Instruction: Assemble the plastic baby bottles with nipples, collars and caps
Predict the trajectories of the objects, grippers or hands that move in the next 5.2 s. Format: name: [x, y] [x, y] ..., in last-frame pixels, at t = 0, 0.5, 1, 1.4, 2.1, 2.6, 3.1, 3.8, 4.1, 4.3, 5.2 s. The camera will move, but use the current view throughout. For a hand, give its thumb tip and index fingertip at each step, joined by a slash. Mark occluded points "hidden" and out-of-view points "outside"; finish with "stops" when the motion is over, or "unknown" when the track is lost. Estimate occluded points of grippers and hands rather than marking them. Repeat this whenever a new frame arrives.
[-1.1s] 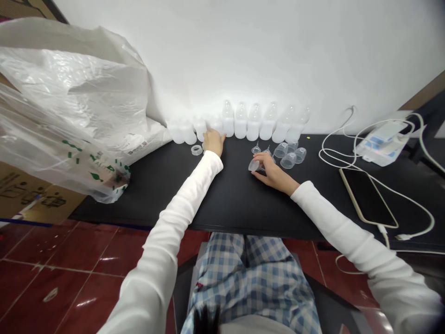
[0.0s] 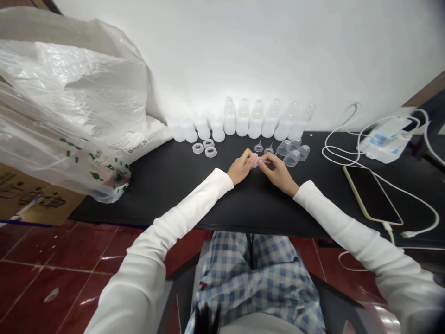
white plastic bottle body: [229, 122] [229, 122] [229, 122] [229, 122] [229, 122] [229, 122] [229, 125] [250, 153] [245, 154] [246, 155] [241, 151]
translucent screw collar ring: [254, 161] [237, 149] [232, 149] [215, 144] stops
clear silicone nipple: [259, 161] [268, 157] [264, 160] stops
clear dome bottle cap: [229, 102] [229, 102] [229, 102] [229, 102] [229, 102] [229, 102] [230, 105] [275, 151] [271, 158] [270, 157] [267, 153]
translucent screw collar ring: [229, 110] [229, 110] [229, 110] [229, 110] [229, 110] [229, 110] [229, 112] [268, 152] [263, 157] [263, 157] [257, 150]
clear silicone nipple: [229, 104] [229, 104] [229, 104] [229, 104] [229, 104] hidden hidden hidden hidden hidden [264, 151]
left hand: [257, 154]/[251, 162] [235, 134]/[241, 154] [233, 152]/[227, 148] [231, 151]/[233, 140] [224, 149]/[223, 140] [223, 149]/[221, 141] [224, 148]/[219, 136] [252, 162]/[245, 145] [246, 145]/[240, 148] [242, 141]/[239, 152] [234, 135]/[237, 152]
right hand: [256, 162]/[259, 166] [265, 161]/[266, 158] [270, 161]/[262, 155] [268, 161]/[260, 153] [236, 118]/[233, 102] [233, 112]/[230, 95] [223, 108]/[227, 95] [276, 142]/[271, 149] [275, 144]/[276, 158] [270, 146]/[271, 158] [257, 161]/[258, 144]

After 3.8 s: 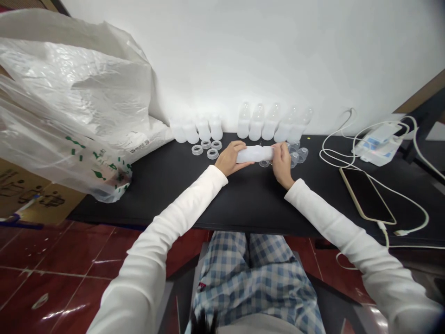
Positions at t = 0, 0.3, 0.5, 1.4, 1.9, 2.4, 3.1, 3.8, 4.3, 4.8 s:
white plastic bottle body: [250, 154] [246, 155] [247, 156] [242, 152] [241, 150] [242, 150] [247, 155] stops
clear dome bottle cap: [275, 152] [271, 159] [271, 158] [268, 154] [302, 153] [301, 164] stops
translucent screw collar ring: [268, 153] [264, 158] [263, 158] [258, 151] [256, 147] [257, 147] [262, 154] [262, 158] [264, 158] [260, 157]
clear silicone nipple: hidden hidden hidden [264, 152] [265, 145] [266, 146] [271, 155] [269, 159] [271, 159] [268, 160]
left hand: [252, 163]/[246, 146] [247, 147]/[241, 150] [244, 142]/[240, 153] [236, 137]/[238, 153] [233, 136]/[239, 152] [235, 136]/[241, 152] [240, 140]/[241, 151] [237, 140]/[239, 150] unknown
right hand: [276, 144]/[271, 151] [276, 146]/[275, 159] [271, 148]/[271, 160] [258, 162]/[260, 145] [311, 140]/[302, 148] [301, 150]/[305, 157] [274, 162]/[273, 151] [263, 161]/[264, 162] [260, 163]/[260, 152] [256, 166]/[256, 151]

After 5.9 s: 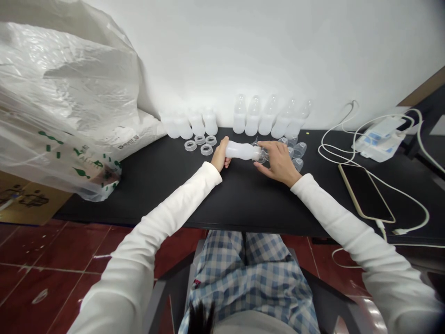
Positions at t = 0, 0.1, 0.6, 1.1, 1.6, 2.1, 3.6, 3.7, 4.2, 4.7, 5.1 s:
white plastic bottle body: [239, 151] [239, 151] [240, 152] [240, 150] [240, 151] [241, 151] [225, 122] stops
translucent screw collar ring: [256, 153] [257, 153] [258, 155] [256, 151] [257, 155] [257, 154] [253, 155] [253, 155] [250, 158] [248, 157] [248, 162]
clear silicone nipple: [264, 155] [264, 155] [264, 156] [264, 153] [265, 156] [265, 156] [260, 158] [261, 158] [257, 159] [255, 158] [254, 162]
left hand: [228, 133]/[229, 153] [228, 134]/[228, 152] [228, 134]/[228, 152] [227, 132]/[228, 150] [229, 132]/[229, 149] [228, 132]/[230, 150] [230, 133]/[222, 129] [230, 134]/[222, 128] [246, 149]/[246, 146] [249, 147]/[247, 158] [245, 148]/[246, 162]
right hand: [254, 161]/[254, 145] [257, 157]/[257, 146] [257, 160]/[254, 148] [259, 157]/[257, 146] [259, 156]/[260, 151] [259, 156]/[259, 150] [253, 161]/[253, 148] [253, 160]/[253, 148] [252, 163]/[251, 151] [255, 159]/[257, 162] [253, 164]/[254, 166]

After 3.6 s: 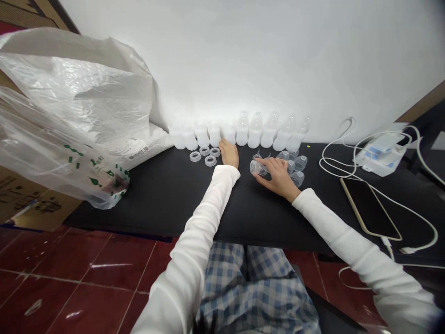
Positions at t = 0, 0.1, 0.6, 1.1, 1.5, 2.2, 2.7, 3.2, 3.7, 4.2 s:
translucent screw collar ring: [255, 167] [256, 167] [252, 170] [250, 170] [249, 174] [246, 176] [246, 177] [246, 176] [243, 163] [237, 162]
clear silicone nipple: [262, 170] [262, 170] [259, 170] [257, 170] [256, 174] [255, 175] [256, 177] [256, 175] [268, 160] [254, 163]
left hand: [233, 145]/[226, 141] [233, 146]/[226, 140] [248, 161]/[249, 158] [252, 160]/[250, 170] [247, 160]/[248, 173] [254, 163]/[250, 182] [255, 166]/[251, 183] [252, 158]/[241, 177] [243, 151]/[243, 167] [239, 160]/[241, 157]
right hand: [255, 172]/[255, 160] [255, 172]/[255, 160] [254, 174]/[253, 163] [257, 171]/[259, 174] [256, 176]/[256, 178] [263, 179]/[253, 179] [264, 180]/[252, 179] [267, 175]/[256, 173] [274, 161]/[271, 156] [255, 165]/[258, 161]

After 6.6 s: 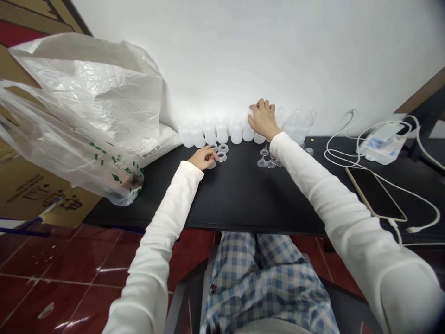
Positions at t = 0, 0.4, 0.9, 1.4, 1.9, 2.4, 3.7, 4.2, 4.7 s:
white plastic bottle body: [248, 130] [254, 144] [248, 140] [246, 151] [253, 152] [248, 152] [246, 149] [249, 148] [242, 140]
clear dome bottle cap: [251, 111] [253, 130] [262, 139] [274, 151] [279, 157] [275, 152] [267, 163] [239, 192] [261, 178]
translucent screw collar ring: [249, 119] [252, 126] [258, 138] [264, 151] [270, 155] [263, 152] [260, 159] [233, 190] [254, 176]
left hand: [211, 161]/[217, 161] [216, 155]/[221, 153] [220, 156]/[225, 155] [246, 163]/[236, 140] [249, 142]/[245, 150] [235, 141]/[239, 156] [230, 138]/[240, 153] [230, 138]/[238, 154] [245, 147]/[235, 144]
right hand: [249, 116]/[251, 107] [250, 135]/[249, 131] [252, 150]/[250, 138] [262, 145]/[266, 145] [275, 146]/[276, 159] [270, 159]/[260, 156] [272, 160]/[264, 155] [241, 199]/[231, 191] [254, 183]/[250, 175]

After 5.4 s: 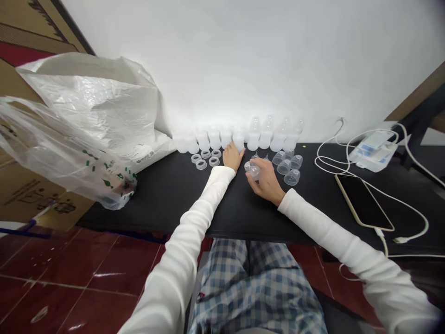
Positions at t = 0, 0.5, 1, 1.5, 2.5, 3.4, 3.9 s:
clear dome bottle cap: [254, 172] [260, 167] [265, 169] [264, 171] [267, 169] [258, 169] [254, 171]
translucent screw collar ring: [249, 167] [255, 164] [258, 169] [256, 172] [257, 169] [248, 168] [245, 170]
left hand: [243, 148]/[232, 146] [237, 152]/[237, 154] [263, 178]/[259, 164] unknown
right hand: [247, 175]/[248, 161] [251, 168]/[255, 158] [265, 157]/[268, 165] [264, 161]/[263, 168] [266, 164]/[265, 162] [248, 169]/[257, 171] [245, 173]/[253, 171]

